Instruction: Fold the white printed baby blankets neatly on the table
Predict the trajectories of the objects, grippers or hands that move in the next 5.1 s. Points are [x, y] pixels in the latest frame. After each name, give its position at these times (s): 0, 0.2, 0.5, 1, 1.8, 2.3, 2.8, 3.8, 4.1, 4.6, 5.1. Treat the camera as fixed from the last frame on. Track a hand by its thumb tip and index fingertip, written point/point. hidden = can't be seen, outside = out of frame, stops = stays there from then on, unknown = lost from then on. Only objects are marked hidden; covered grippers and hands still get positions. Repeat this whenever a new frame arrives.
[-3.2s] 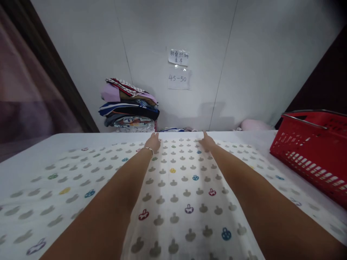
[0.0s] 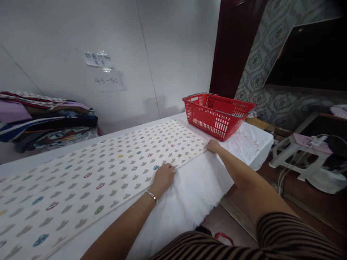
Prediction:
white printed baby blanket: [111, 166] [111, 164] [112, 164] [112, 164] [113, 166] [115, 172] [115, 173] [109, 177] [107, 178] [109, 176] [109, 183]
left hand: [174, 172]/[175, 171] [175, 169]/[176, 169] [175, 168]/[176, 169] [178, 167]/[179, 168] [175, 170]/[178, 169] [167, 179]/[170, 175] [144, 192]/[146, 192] [135, 197]/[141, 197] [136, 199]/[139, 199] [133, 202]/[137, 200] [131, 206]/[134, 205]
right hand: [206, 147]/[207, 149] [208, 146]/[208, 149] [207, 144]/[208, 144] [206, 150]/[201, 149] [208, 152]/[203, 151] [185, 165]/[181, 165] [161, 183]/[157, 183] [153, 184]/[153, 186] [152, 190]/[149, 189] [153, 188]/[151, 190] [137, 198]/[138, 202]

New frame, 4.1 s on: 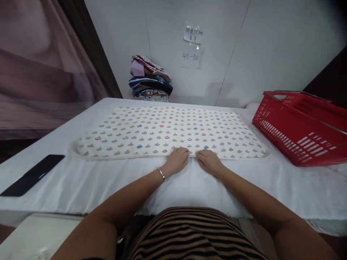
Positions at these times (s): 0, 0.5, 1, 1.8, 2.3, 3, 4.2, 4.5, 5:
left hand: [187, 157]/[188, 159] [183, 157]/[185, 158] [181, 159]/[182, 160] [168, 158]/[171, 157] [168, 160]/[170, 160] [157, 158]/[160, 157] [141, 160]/[145, 158] [140, 160]/[143, 160] [127, 161]/[131, 161]
right hand: [198, 159]/[195, 157] [199, 158]/[196, 159] [186, 157]/[185, 160] [186, 159]/[186, 162] [176, 159]/[176, 160] [175, 159]/[172, 158] [165, 161]/[164, 162] [154, 161]/[154, 162] [151, 162]/[150, 163]

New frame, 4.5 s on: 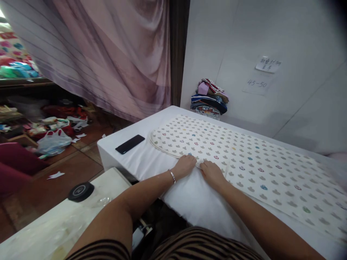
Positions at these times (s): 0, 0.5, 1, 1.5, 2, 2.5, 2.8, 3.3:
white printed baby blanket: [228, 152] [226, 153] [225, 148] stops
left hand: [191, 163]/[193, 164] [181, 159]/[184, 160] [172, 155]/[175, 156] [167, 152]/[169, 154] [163, 151]/[164, 153] [155, 147]/[157, 149] [152, 146]/[154, 147] [149, 140]/[150, 142]
right hand: [204, 170]/[202, 171] [201, 170]/[199, 171] [192, 166]/[190, 167] [185, 164]/[184, 165] [178, 161]/[177, 161] [174, 160]/[174, 162] [172, 159]/[173, 161] [172, 159]/[171, 160]

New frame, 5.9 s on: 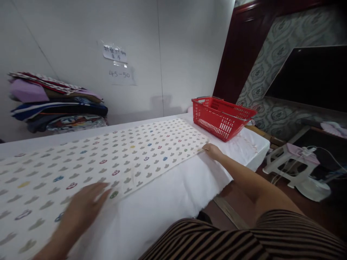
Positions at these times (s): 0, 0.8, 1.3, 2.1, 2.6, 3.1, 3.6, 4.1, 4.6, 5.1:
white printed baby blanket: [122, 155] [117, 157] [118, 156] [121, 160] [130, 162] [136, 161] [138, 157] [143, 156] [146, 153] [147, 152]
left hand: [107, 192]/[107, 187] [164, 170]/[171, 166] [166, 169]/[171, 169] [166, 172]/[173, 170] [170, 177]/[173, 174] [145, 188]/[150, 183] [134, 201]/[138, 193] [117, 209]/[118, 204] [80, 231]/[82, 227] outside
right hand: [206, 149]/[201, 149] [202, 150]/[200, 151] [206, 149]/[204, 150] [209, 144]/[207, 145] [197, 149]/[195, 146] [185, 160]/[180, 153] [162, 179]/[151, 184] [140, 190]/[128, 197] [128, 202]/[120, 207] [109, 218]/[103, 220]

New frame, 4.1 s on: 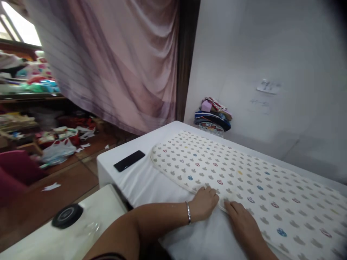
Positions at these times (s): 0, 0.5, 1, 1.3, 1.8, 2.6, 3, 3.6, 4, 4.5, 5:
left hand: [212, 205]/[214, 202] [192, 191]/[194, 190] [173, 180]/[174, 179] [153, 160]/[151, 160] [148, 157]/[147, 159] [145, 156]/[146, 156] [145, 151]/[145, 153] unknown
right hand: [234, 214]/[222, 207] [219, 210]/[211, 205] [206, 204]/[201, 200] [202, 203]/[197, 201] [199, 200]/[194, 199] [192, 198]/[188, 197] [175, 199]/[174, 181] [197, 173]/[199, 164] [208, 154]/[210, 150] [203, 142]/[207, 141] [196, 141]/[199, 139]

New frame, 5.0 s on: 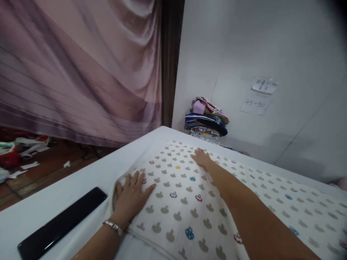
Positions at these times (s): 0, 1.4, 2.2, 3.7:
left hand: [151, 187]/[143, 175] [157, 166]/[151, 164] [178, 150]/[173, 145] [186, 199]/[185, 180]
right hand: [191, 155]/[194, 151] [211, 236]/[205, 207] [211, 238]/[205, 207] outside/[248, 245]

